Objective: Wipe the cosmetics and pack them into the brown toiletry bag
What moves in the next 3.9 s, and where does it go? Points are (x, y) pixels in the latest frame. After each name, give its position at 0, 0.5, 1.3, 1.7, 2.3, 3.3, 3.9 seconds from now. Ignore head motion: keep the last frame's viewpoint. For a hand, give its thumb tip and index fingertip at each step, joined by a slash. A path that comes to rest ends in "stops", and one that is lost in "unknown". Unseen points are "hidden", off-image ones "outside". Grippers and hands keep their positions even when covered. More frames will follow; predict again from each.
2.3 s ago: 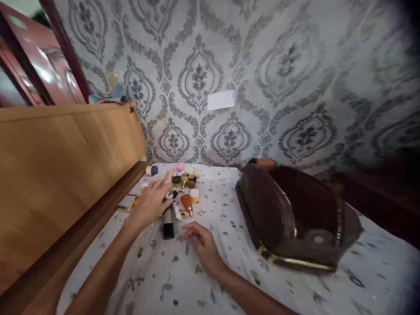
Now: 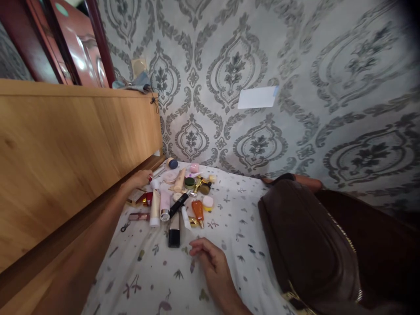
square glittery gold compact: (136, 197) (136, 198) (141, 222) (197, 270) (203, 267) (209, 277) (254, 310)
white wipe: (154, 185) (154, 185) hidden hidden (149, 194) (171, 203) (218, 249)
left hand: (154, 182)/(153, 178) (130, 206)/(144, 192) (143, 240)/(150, 217) (154, 199)/(157, 190) (151, 199)/(154, 198) (164, 190)/(160, 194) (236, 248)/(227, 249)
right hand: (197, 251)/(189, 248) (196, 253)/(189, 249) (190, 245)/(179, 246) (211, 250)/(192, 251) (214, 252)/(197, 248) (221, 254)/(201, 250) (257, 274)/(232, 273)

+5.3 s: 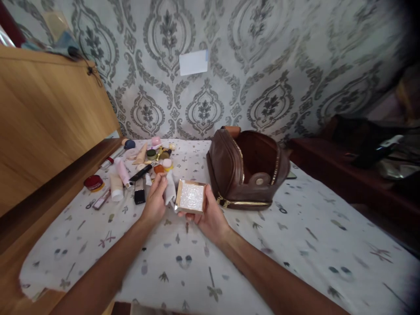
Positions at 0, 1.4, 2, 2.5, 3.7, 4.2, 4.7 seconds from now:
square glittery gold compact: (191, 197) (194, 191) (196, 186) (193, 190) (188, 199) (186, 198) (190, 190)
white wipe: (169, 190) (174, 195) (178, 200) (175, 196) hidden (172, 199) (172, 199)
left hand: (168, 176)/(169, 178) (180, 185)/(178, 180) (174, 180)/(176, 177) (170, 179)/(175, 176) unknown
right hand: (203, 184)/(182, 185) (209, 179)/(191, 180) (208, 184)/(198, 182) (199, 190)/(197, 187) (195, 191)/(192, 194) (189, 198)/(186, 191) (194, 194)/(194, 187)

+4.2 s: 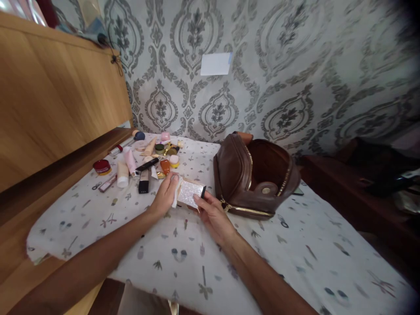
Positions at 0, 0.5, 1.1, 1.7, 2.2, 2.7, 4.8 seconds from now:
square glittery gold compact: (190, 193) (195, 187) (195, 188) (201, 183) (196, 190) (196, 188) (288, 129)
left hand: (180, 174)/(181, 180) (180, 172)/(182, 178) (180, 175)/(182, 174) (187, 183)/(189, 170) (180, 176)/(183, 168) (186, 181)/(186, 167) unknown
right hand: (193, 194)/(191, 187) (199, 190)/(199, 185) (201, 189)/(199, 193) (199, 191)/(203, 186) (206, 186)/(200, 188) (197, 191)/(196, 190) (275, 153)/(292, 128)

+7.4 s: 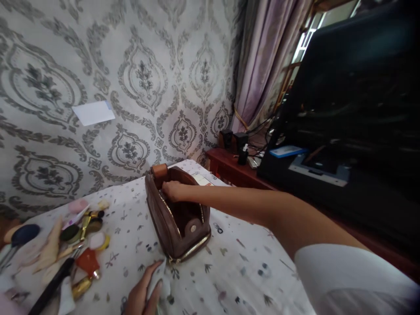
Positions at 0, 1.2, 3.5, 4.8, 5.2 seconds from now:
white wipe: hidden hidden hidden (131, 292) (118, 300)
round pink compact: (30, 253) (30, 253) (111, 291) (145, 283) (138, 293)
right hand: (162, 198)/(163, 193) (177, 242)/(167, 238) (120, 256)/(93, 291) (149, 266)/(142, 274) (149, 260)/(131, 306)

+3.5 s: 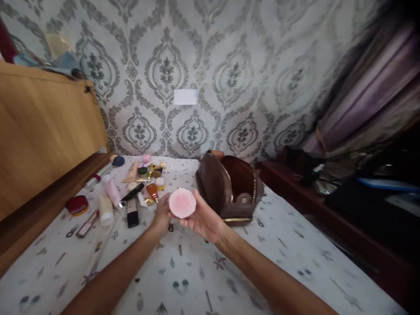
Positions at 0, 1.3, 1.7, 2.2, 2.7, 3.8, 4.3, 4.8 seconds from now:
white wipe: hidden (192, 213) (182, 213) (190, 207) (206, 214) (188, 217) (183, 228) (173, 213)
round pink compact: (182, 203) (203, 212) (196, 216) (200, 215) hidden (200, 212) (196, 208) (200, 214)
left hand: (176, 190)/(177, 192) (194, 215)/(194, 201) (187, 207)/(188, 202) (190, 213)/(193, 195) (200, 226)/(212, 208) (196, 210)/(196, 203) (188, 204)/(186, 203) (180, 206)/(173, 198)
right hand: (191, 188)/(174, 196) (208, 204)/(199, 209) (205, 204)/(190, 220) (206, 208)/(193, 211) (205, 206)/(198, 219) (194, 226)/(200, 201) (204, 219)/(200, 206) (211, 215)/(203, 213)

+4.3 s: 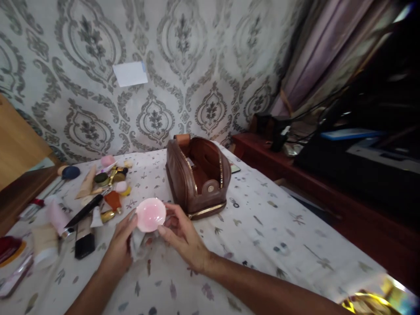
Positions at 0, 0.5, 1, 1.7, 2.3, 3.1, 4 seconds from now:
white wipe: (140, 242) (134, 223) (139, 226) (140, 228) (139, 222) (137, 220) (134, 223)
round pink compact: (150, 214) (157, 221) (155, 226) (158, 224) (157, 216) (156, 211) (152, 210)
left hand: (141, 212)/(147, 207) (138, 214)/(135, 203) (143, 216)/(145, 204) (147, 219)/(143, 204) (149, 219)/(140, 201) stops
right hand: (157, 228)/(160, 208) (167, 220)/(167, 214) (165, 220)/(163, 220) (166, 217)/(165, 224) (169, 214)/(164, 215) (163, 217)/(162, 216) (160, 218)/(160, 224)

